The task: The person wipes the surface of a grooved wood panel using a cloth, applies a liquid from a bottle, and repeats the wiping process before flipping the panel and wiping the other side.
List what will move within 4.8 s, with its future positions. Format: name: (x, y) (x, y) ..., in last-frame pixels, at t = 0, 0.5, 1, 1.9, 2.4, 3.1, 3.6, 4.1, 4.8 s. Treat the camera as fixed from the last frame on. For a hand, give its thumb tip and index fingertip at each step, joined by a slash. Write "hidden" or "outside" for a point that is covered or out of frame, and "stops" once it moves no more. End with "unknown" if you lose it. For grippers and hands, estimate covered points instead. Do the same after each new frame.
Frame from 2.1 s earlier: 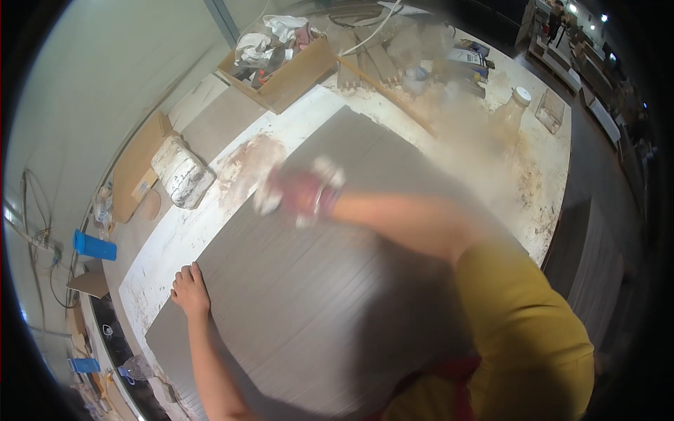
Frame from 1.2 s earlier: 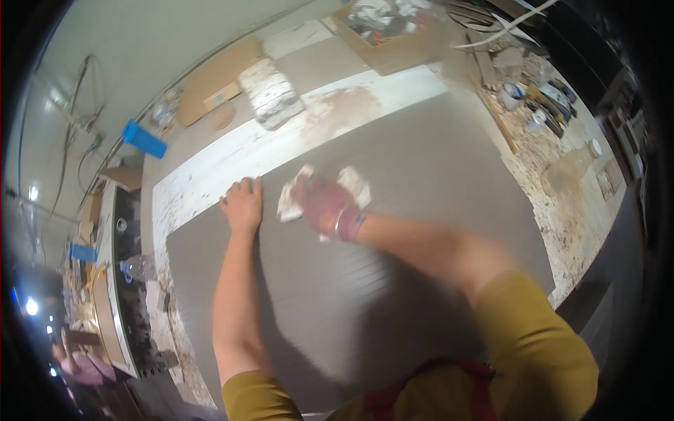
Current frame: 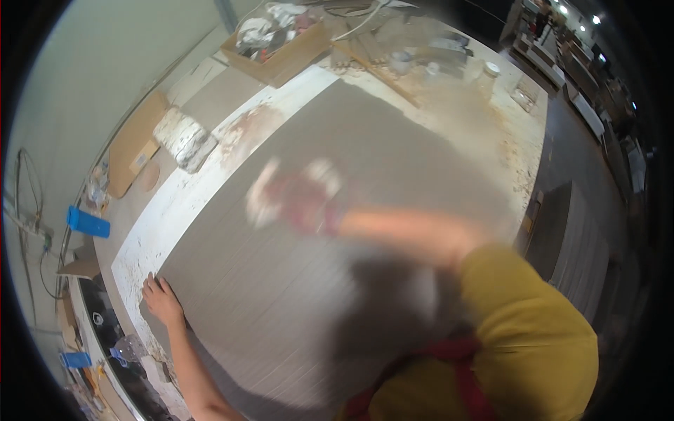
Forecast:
gray grooved wood panel: (321, 242) (330, 248) (331, 248) (333, 244) (335, 245) (341, 250) (347, 251) (339, 260) (371, 239)
white wiping cloth: (290, 193) (361, 157) (389, 147) (429, 113) (402, 132) (402, 219) (442, 146) (452, 187) (511, 170)
left hand: (162, 279)/(150, 274) (364, 378)/(332, 350) (383, 377)/(356, 351) (298, 280)/(277, 256) (297, 279)/(276, 255) (383, 375)/(365, 350) (381, 369)/(366, 348) (382, 368)/(368, 346) (382, 352)/(369, 338)
right hand: (293, 213)/(278, 198) (350, 174)/(348, 163) (396, 147)/(388, 140) (428, 118)/(423, 115) (401, 146)/(394, 137) (407, 216)/(398, 212) (438, 154)/(434, 149) (453, 205)/(444, 197) (516, 160)/(505, 157)

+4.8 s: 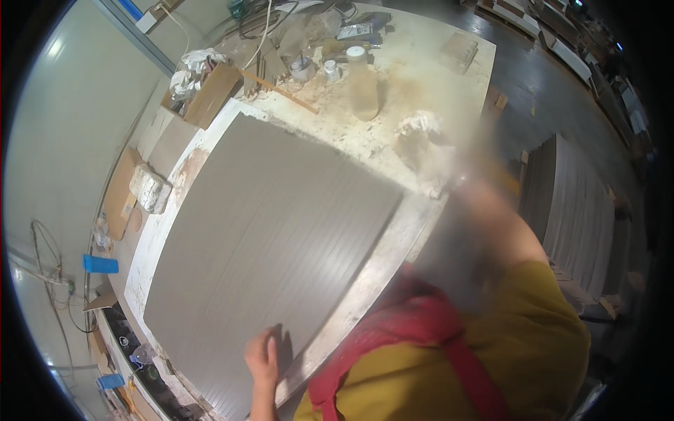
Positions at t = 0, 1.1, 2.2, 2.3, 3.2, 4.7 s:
white wiping cloth: (423, 149) (369, 144) (395, 141) (398, 139) (452, 134) (335, 54)
left hand: (280, 341)/(272, 328) (305, 121)/(309, 122) (366, 167)/(354, 152) (380, 177)/(370, 161) (379, 152)/(366, 143) (364, 107)/(345, 94)
right hand: (427, 137)/(414, 137) (415, 135)/(404, 129) (416, 82)/(396, 83) (421, 77)/(400, 78) (481, 79)/(468, 83) (355, 74)/(342, 51)

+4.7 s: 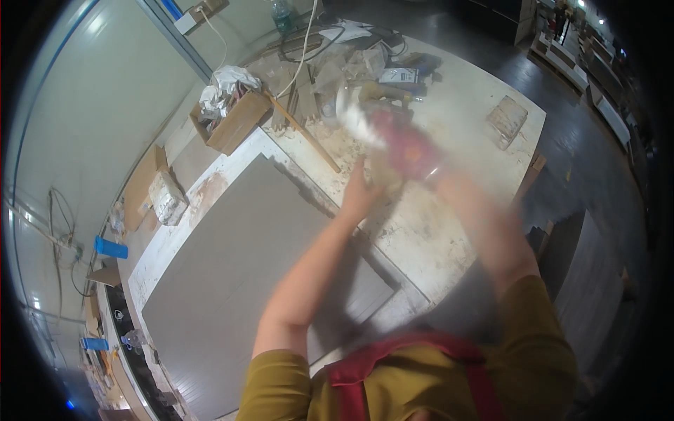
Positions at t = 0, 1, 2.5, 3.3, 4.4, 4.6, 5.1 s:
gray grooved wood panel: (251, 279) (251, 279) (251, 279) (284, 282) (275, 283) (270, 285) (279, 285)
white wiping cloth: (363, 121) (434, 182) (465, 191) (280, 180) (257, 290) (281, 207) (239, 270)
clear plastic bottle with white cap: (383, 168) (386, 180) (371, 157) (379, 161) stops
left hand: (385, 183)/(369, 162) (364, 185)/(394, 165) (387, 178)/(356, 144) (198, 306)/(187, 297) (198, 307)/(186, 298) (185, 336)/(173, 327) (186, 340)/(177, 332)
right hand: (381, 149)/(372, 118) (452, 186)/(437, 179) (472, 208)/(466, 196) (288, 193)/(293, 188) (275, 291)/(272, 281) (291, 221)/(297, 213) (247, 291)/(248, 277)

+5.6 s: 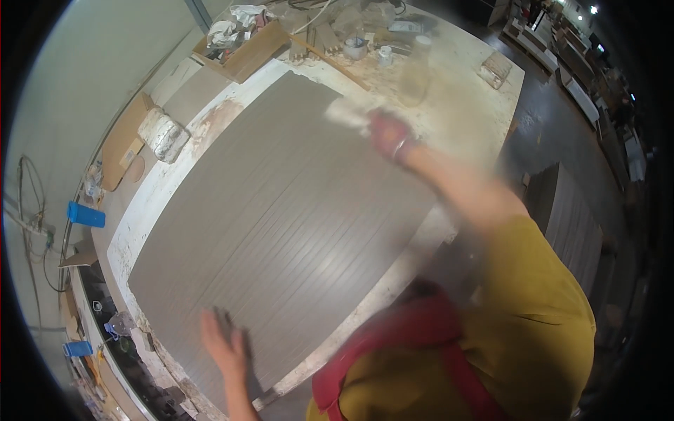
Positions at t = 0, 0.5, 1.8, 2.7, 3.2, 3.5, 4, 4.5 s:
gray grooved wood panel: (279, 226) (283, 225) (282, 231) (297, 233) (260, 254) (250, 263) (242, 273) (252, 271)
white wiping cloth: (353, 116) (388, 118) (389, 137) (434, 128) (413, 137) (319, 304) (270, 368) (284, 211)
left hand: (235, 334)/(213, 315) (307, 360)/(289, 339) (308, 358)/(289, 336) (303, 358)/(282, 340) (310, 351)/(289, 333) (312, 352)/(284, 334) (252, 399)/(230, 397) (197, 405)/(194, 391)
right hand: (367, 128)/(366, 124) (390, 122)/(392, 118) (394, 152)/(393, 146) (431, 127)/(429, 118) (434, 146)/(422, 131) (345, 313)/(316, 300) (297, 373)/(269, 363) (297, 234)/(294, 207)

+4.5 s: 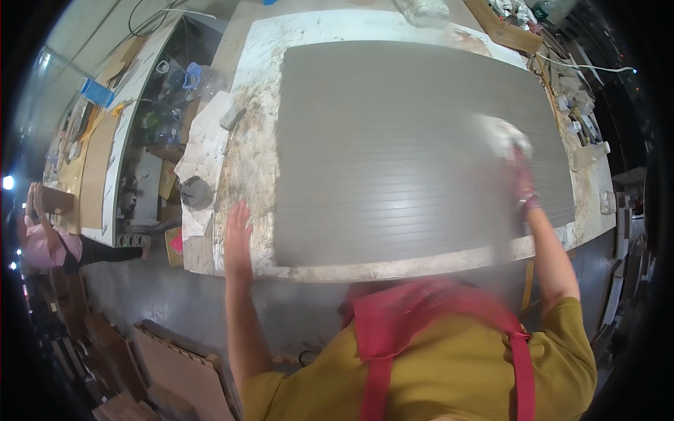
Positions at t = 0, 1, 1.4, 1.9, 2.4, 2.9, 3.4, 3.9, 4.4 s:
gray grooved wood panel: (421, 153) (404, 141) (413, 123) (401, 133) (408, 129) (433, 123) (433, 138) (458, 134) (472, 135)
white wiping cloth: (503, 142) (528, 110) (304, 130) (452, 56) (352, 54) (295, 61) (450, 64) (521, 75) (512, 76)
left hand: (236, 221)/(241, 203) (264, 100)/(283, 96) (234, 99)/(262, 90) (277, 52)/(286, 55) (259, 57)/(277, 57) (256, 59)/(280, 59) (349, 61)/(336, 44) (343, 61)/(332, 45) (406, 53)/(393, 43)
right hand: (500, 162)/(507, 146) (521, 119)/(532, 112) (306, 156)/(293, 130) (451, 73)/(458, 59) (370, 75)/(367, 55) (286, 74)/(280, 56) (435, 70)/(439, 60) (507, 77)/(514, 69) (504, 82)/(510, 70)

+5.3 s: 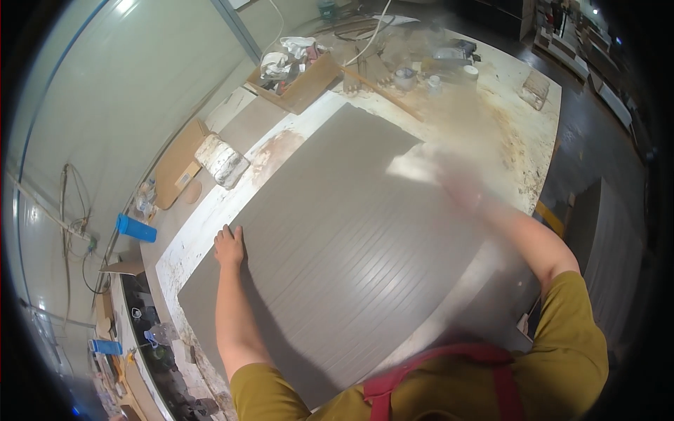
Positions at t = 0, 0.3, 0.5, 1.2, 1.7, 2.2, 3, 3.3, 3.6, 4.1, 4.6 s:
gray grooved wood panel: (332, 247) (337, 239) (326, 245) (348, 242) (323, 274) (312, 294) (333, 287) (339, 297) (343, 293) (371, 261) (399, 249)
white wiping cloth: (421, 165) (313, 277) (326, 144) (459, 124) hidden hidden hidden hidden (499, 163) stops
left hand: (239, 229)/(225, 227) (237, 234)/(224, 233) (237, 237)/(224, 235) (239, 231)/(225, 229) (396, 309)/(381, 290) (395, 361)/(392, 355) (364, 399)/(364, 398) (338, 411)/(338, 406) (331, 412)/(330, 404) (302, 353)/(305, 344) (283, 277)/(289, 281)
right hand: (437, 171)/(437, 157) (327, 288)/(307, 279) (329, 159)/(320, 143) (471, 131)/(474, 116) (373, 153)/(360, 139) (300, 146)/(306, 140) (343, 170)/(354, 154) (366, 186)/(380, 169) (412, 194)/(428, 179) (482, 196)/(498, 192) (508, 216)/(521, 216)

